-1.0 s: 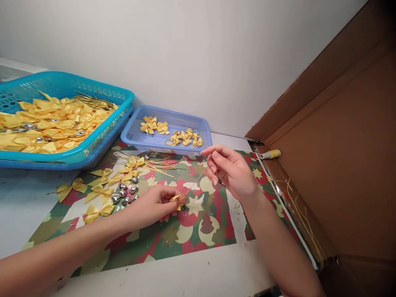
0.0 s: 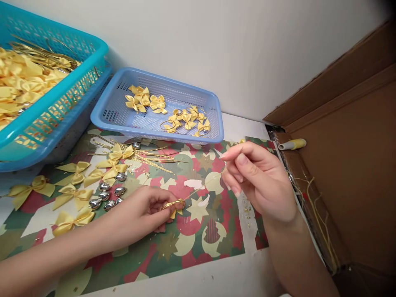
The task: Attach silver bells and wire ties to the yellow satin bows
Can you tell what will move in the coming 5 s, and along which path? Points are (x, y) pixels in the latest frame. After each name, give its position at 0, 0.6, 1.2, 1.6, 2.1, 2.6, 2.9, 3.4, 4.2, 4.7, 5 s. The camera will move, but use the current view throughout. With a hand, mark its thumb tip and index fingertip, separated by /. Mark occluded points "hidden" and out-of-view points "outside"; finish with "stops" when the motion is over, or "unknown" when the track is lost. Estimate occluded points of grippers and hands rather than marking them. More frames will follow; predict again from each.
yellow satin bow with silver bell: (176, 207) (176, 200) (177, 202) (175, 202) (175, 203) (175, 195) (173, 199) (173, 205) (171, 191) (162, 198) (179, 204)
thin gold tie string: (198, 190) (198, 188) (166, 225) (163, 226) (194, 217) (163, 213) (200, 182) (194, 193) (176, 178) (164, 182) (166, 183)
left hand: (180, 210)/(183, 214) (167, 208)/(172, 202) (152, 212)/(171, 213) (157, 215)/(175, 216) (159, 214)/(169, 217) (175, 194)/(166, 200) (177, 196)/(179, 196) (179, 204)/(180, 207) (173, 194)/(179, 183) (167, 163)/(170, 172) (185, 198)/(169, 217)
right hand: (236, 154)/(225, 162) (227, 160)/(226, 159) (184, 202)/(189, 212) (180, 205)/(179, 208) (180, 204)/(182, 209) (197, 179)/(193, 177) (247, 156)/(244, 161) (238, 169)/(227, 182) (217, 168)/(207, 174) (176, 189)/(167, 198) (176, 186)/(164, 189)

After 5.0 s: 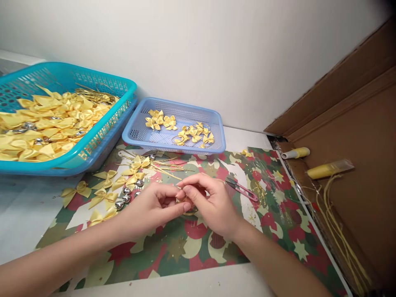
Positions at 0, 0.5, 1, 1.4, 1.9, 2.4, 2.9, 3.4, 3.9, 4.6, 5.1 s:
yellow satin bow with silver bell: (187, 205) (175, 201) (175, 202) (171, 199) (166, 206) (168, 205) (164, 209) (162, 206) (165, 207) (170, 209) (166, 206)
thin gold tie string: (176, 186) (178, 188) (176, 185) (174, 183) (174, 184) (175, 186) (172, 197) (172, 195) (173, 196) (173, 194) (175, 190)
left hand: (192, 200)/(179, 217) (180, 186)/(181, 201) (174, 190)/(174, 207) (169, 186)/(173, 192) (169, 190)/(170, 203) (170, 195)/(163, 214) (168, 200)/(161, 219) (164, 196)/(157, 213) (167, 199)/(162, 217) (171, 196)/(168, 217) (166, 195)/(163, 216)
right hand: (184, 188)/(175, 190) (187, 189)/(183, 188) (183, 192)/(173, 193) (181, 192)/(172, 183) (181, 192)/(173, 183) (179, 192)/(173, 183) (173, 199)/(172, 189) (173, 197)/(177, 198) (179, 194)/(181, 198) (178, 197)/(183, 177) (183, 188)/(185, 193)

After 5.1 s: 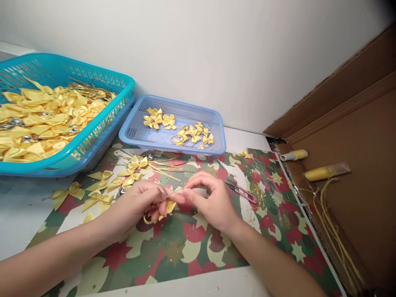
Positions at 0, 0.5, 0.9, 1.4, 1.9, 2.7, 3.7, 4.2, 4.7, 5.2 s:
yellow satin bow with silver bell: (165, 210) (166, 210) (165, 209) (162, 205) (159, 203) (174, 217) (181, 203) (185, 199) (181, 195) (184, 192)
thin gold tie string: (174, 192) (174, 193) (176, 195) (175, 193) (172, 193) (182, 207) (180, 193) (182, 190) (184, 184) (191, 182)
left hand: (165, 198)/(161, 220) (164, 198)/(163, 218) (166, 195)/(161, 217) (163, 195)/(153, 218) (159, 192)/(152, 212) (176, 202)/(166, 225) (177, 201)/(184, 212) (174, 201)/(181, 205) (184, 178)/(186, 180) (190, 177)/(188, 179)
right hand: (183, 191)/(185, 196) (176, 198)/(180, 199) (186, 190)/(185, 194) (186, 189)/(186, 198) (182, 192)/(183, 199) (181, 193)/(181, 197) (180, 190)/(182, 193) (186, 187)/(188, 192) (188, 184)/(190, 192) (197, 178)/(196, 184)

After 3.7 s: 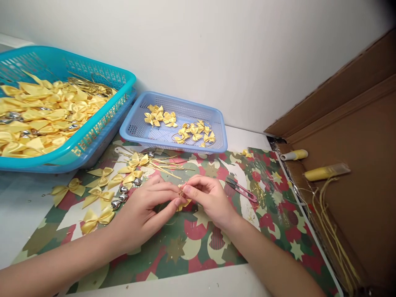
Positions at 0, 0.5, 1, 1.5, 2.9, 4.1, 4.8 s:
yellow satin bow with silver bell: (183, 200) (186, 197) (182, 193) (185, 190) (189, 202) stops
thin gold tie string: (181, 191) (184, 188) (186, 182) (192, 180) (196, 217) (201, 191) (202, 181)
left hand: (178, 199)/(185, 209) (175, 199)/(182, 202) (185, 176)/(187, 178) (192, 175)/(189, 177) (176, 208)/(179, 216) (200, 189)/(196, 190) (190, 190)/(197, 186)
right hand: (181, 188)/(183, 191) (188, 185)/(189, 190) (189, 182)/(191, 190) (198, 176)/(197, 182) (198, 196)/(198, 205) (203, 178)/(202, 185) (209, 170)/(210, 177)

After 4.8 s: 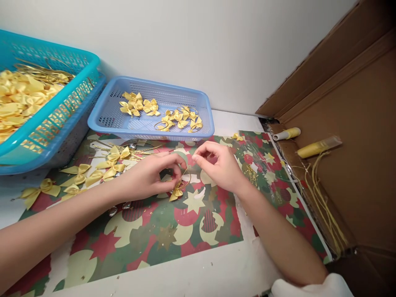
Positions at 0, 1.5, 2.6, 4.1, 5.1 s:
yellow satin bow with silver bell: (176, 191) (174, 194) (173, 196) (173, 195) (175, 201)
thin gold tie string: (188, 168) (194, 163) (196, 161) (199, 158) (191, 172)
left hand: (177, 179)/(184, 174) (179, 181)/(185, 171) (181, 185)/(188, 174) (177, 183)/(176, 177) (179, 191)/(182, 194)
right hand: (194, 156)/(195, 163) (209, 144)/(209, 149) (208, 142)/(210, 147) (218, 136)/(219, 142) (233, 179)/(238, 179)

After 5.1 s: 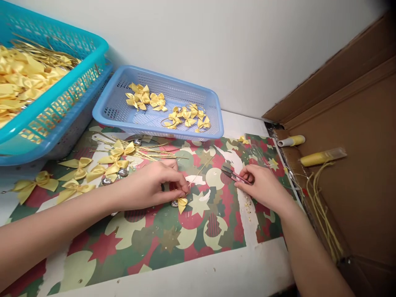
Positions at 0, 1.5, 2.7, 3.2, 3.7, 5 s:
yellow satin bow with silver bell: (181, 203) (187, 197) (187, 198) (189, 198) (191, 199) (192, 199)
thin gold tie string: (198, 173) (192, 181) (191, 182) (192, 181) (194, 179) hidden
pink thread snips: (237, 176) (203, 186) (209, 190) (210, 186) (209, 184) (208, 192)
left hand: (185, 193)/(188, 196) (186, 192)/(190, 185) (187, 192)/(187, 183) (183, 191)/(188, 183) (192, 190)/(191, 183) (188, 193)/(198, 196)
right hand: (238, 183)/(243, 182) (190, 192)/(192, 191) (192, 188)/(190, 193) (192, 186)/(191, 192) (192, 186)/(190, 191) (211, 188)/(219, 204)

